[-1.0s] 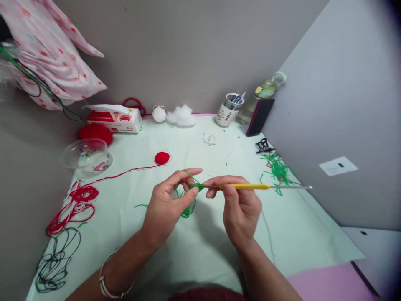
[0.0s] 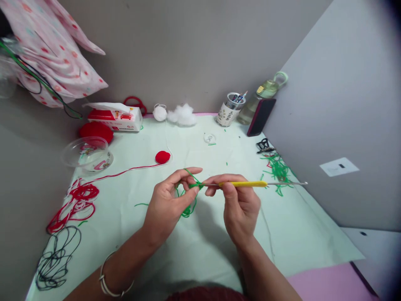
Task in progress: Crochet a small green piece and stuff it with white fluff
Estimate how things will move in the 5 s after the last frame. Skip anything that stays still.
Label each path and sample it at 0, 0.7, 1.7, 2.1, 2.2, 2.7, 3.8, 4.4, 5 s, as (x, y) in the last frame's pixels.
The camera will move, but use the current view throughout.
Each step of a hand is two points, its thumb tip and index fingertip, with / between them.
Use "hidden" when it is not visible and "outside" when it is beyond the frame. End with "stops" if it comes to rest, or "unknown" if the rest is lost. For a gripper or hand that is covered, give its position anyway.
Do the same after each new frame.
yellow-handled crochet hook: (244, 184) (246, 185) (246, 183) (241, 177) (237, 180) (241, 181) (241, 208) (239, 177) (228, 215)
left hand: (199, 185)/(201, 171) (196, 179)/(200, 169) (203, 182)/(204, 168) (202, 184)/(204, 170) (204, 185)/(205, 171) (206, 185)/(203, 168) (203, 182)/(198, 166) (201, 181)/(198, 163) (203, 187)/(191, 159)
right hand: (225, 181)/(212, 182) (226, 179)/(214, 180) (225, 179)/(214, 180) (226, 176)/(216, 178) (221, 178)/(211, 178) (222, 179)/(213, 178) (217, 192)/(207, 187) (227, 174)/(216, 176) (207, 195)/(195, 190)

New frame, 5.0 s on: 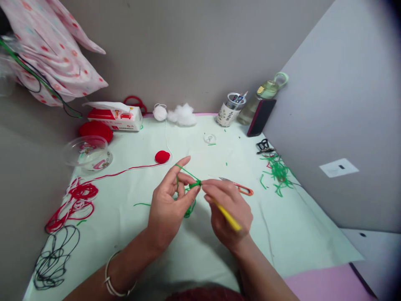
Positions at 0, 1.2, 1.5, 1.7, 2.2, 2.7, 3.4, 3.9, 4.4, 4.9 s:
yellow-handled crochet hook: (227, 215) (239, 191) (248, 191) (224, 208) (248, 186) (248, 191) (254, 184) (242, 175) (248, 187) (236, 217)
left hand: (202, 187)/(190, 159) (204, 186)/(200, 165) (200, 179)/(200, 165) (202, 181)/(197, 163) (198, 179)/(199, 177) (201, 181)/(199, 180) (201, 181)/(203, 167) (202, 186)/(204, 171) (202, 186)/(202, 172) (203, 187)/(199, 169)
right hand: (206, 195)/(194, 190) (212, 185)/(202, 182) (219, 186)/(208, 182) (210, 186)/(201, 185) (227, 181)/(217, 181) (221, 185)/(211, 184) (226, 182)/(216, 182) (229, 174)/(216, 181) (224, 185)/(211, 187) (210, 195)/(200, 192)

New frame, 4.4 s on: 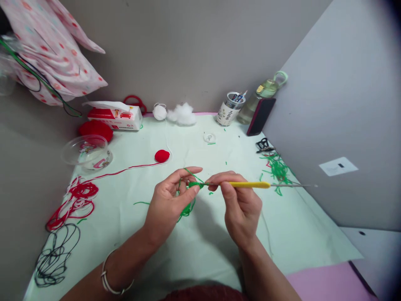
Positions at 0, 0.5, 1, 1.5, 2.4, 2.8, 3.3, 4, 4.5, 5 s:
yellow-handled crochet hook: (247, 185) (234, 214) (239, 185) (245, 181) (238, 175) (238, 173) (239, 209) (217, 215) (240, 178) (246, 192)
right hand: (222, 183)/(210, 185) (209, 193)/(199, 190) (219, 179)/(209, 181) (220, 179)/(211, 179) (219, 176)/(210, 182) (224, 172)/(213, 178) (210, 192)/(198, 188) (206, 188)/(197, 184) (220, 175)/(210, 177) (219, 186)/(207, 184)

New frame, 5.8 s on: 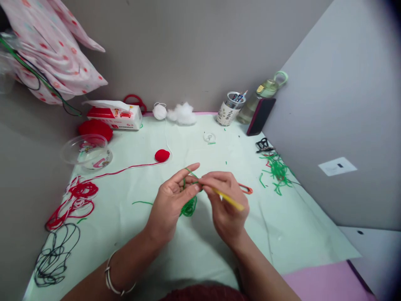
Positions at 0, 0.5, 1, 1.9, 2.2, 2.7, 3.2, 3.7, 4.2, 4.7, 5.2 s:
yellow-handled crochet hook: (229, 200) (236, 181) (236, 172) (241, 170) (244, 192) (238, 182) (243, 179) (236, 178) (240, 172) (215, 224) (233, 198)
small green crochet piece: (196, 184) (202, 187) (196, 194) (199, 184) (196, 183) (200, 186) (194, 182) (203, 186) (197, 184) stops
loose green yarn bundle: (189, 207) (186, 208) (190, 210) (184, 196) (181, 191) (189, 206) stops
left hand: (203, 182)/(201, 166) (205, 184)/(207, 170) (199, 186)/(209, 171) (201, 183)/(202, 168) (201, 183)/(199, 167) (203, 184)/(205, 167) (197, 178)/(202, 166) (207, 187)/(207, 166) (201, 183)/(202, 167) (202, 182)/(200, 163) (204, 182)/(202, 165)
right hand: (207, 185)/(199, 182) (214, 178)/(205, 179) (223, 172)/(215, 180) (227, 170)/(216, 178) (216, 185)/(205, 184) (218, 177)/(209, 178) (220, 177)/(211, 177) (215, 176)/(208, 177) (226, 170)/(216, 177) (205, 192)/(196, 189) (207, 185)/(199, 182)

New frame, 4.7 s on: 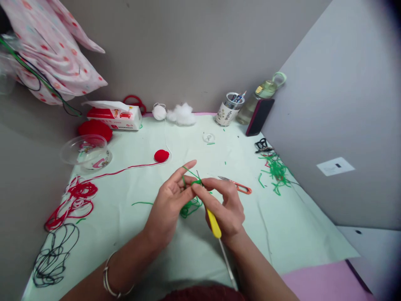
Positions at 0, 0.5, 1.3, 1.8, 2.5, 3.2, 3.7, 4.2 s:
yellow-handled crochet hook: (214, 223) (232, 198) (241, 174) (246, 200) (238, 188) (237, 172) (245, 199) (230, 219)
right hand: (205, 192)/(195, 189) (207, 185)/(198, 182) (225, 174)/(213, 180) (215, 192)/(206, 188) (210, 183)/(201, 181) (223, 172)/(213, 177) (220, 189)/(208, 185) (207, 193)/(196, 189)

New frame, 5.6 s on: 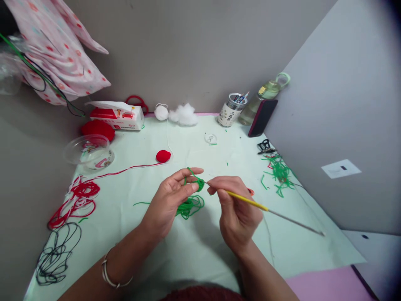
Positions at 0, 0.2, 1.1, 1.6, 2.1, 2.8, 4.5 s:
yellow-handled crochet hook: (247, 201) (241, 211) (248, 199) (243, 186) (248, 183) (241, 198) (208, 172)
loose green yarn bundle: (190, 207) (189, 207) (192, 206) (190, 208) (191, 208) (192, 205) (196, 216)
left hand: (201, 182)/(202, 171) (199, 179)/(199, 168) (201, 186)/(200, 170) (203, 184)/(204, 168) (201, 181)/(203, 169) (201, 185)/(201, 168) (209, 181)/(202, 177)
right hand: (219, 189)/(209, 188) (215, 192)/(204, 190) (218, 191)/(207, 188) (222, 181)/(212, 183) (222, 181)/(213, 180) (214, 189)/(203, 186) (196, 164)/(192, 173)

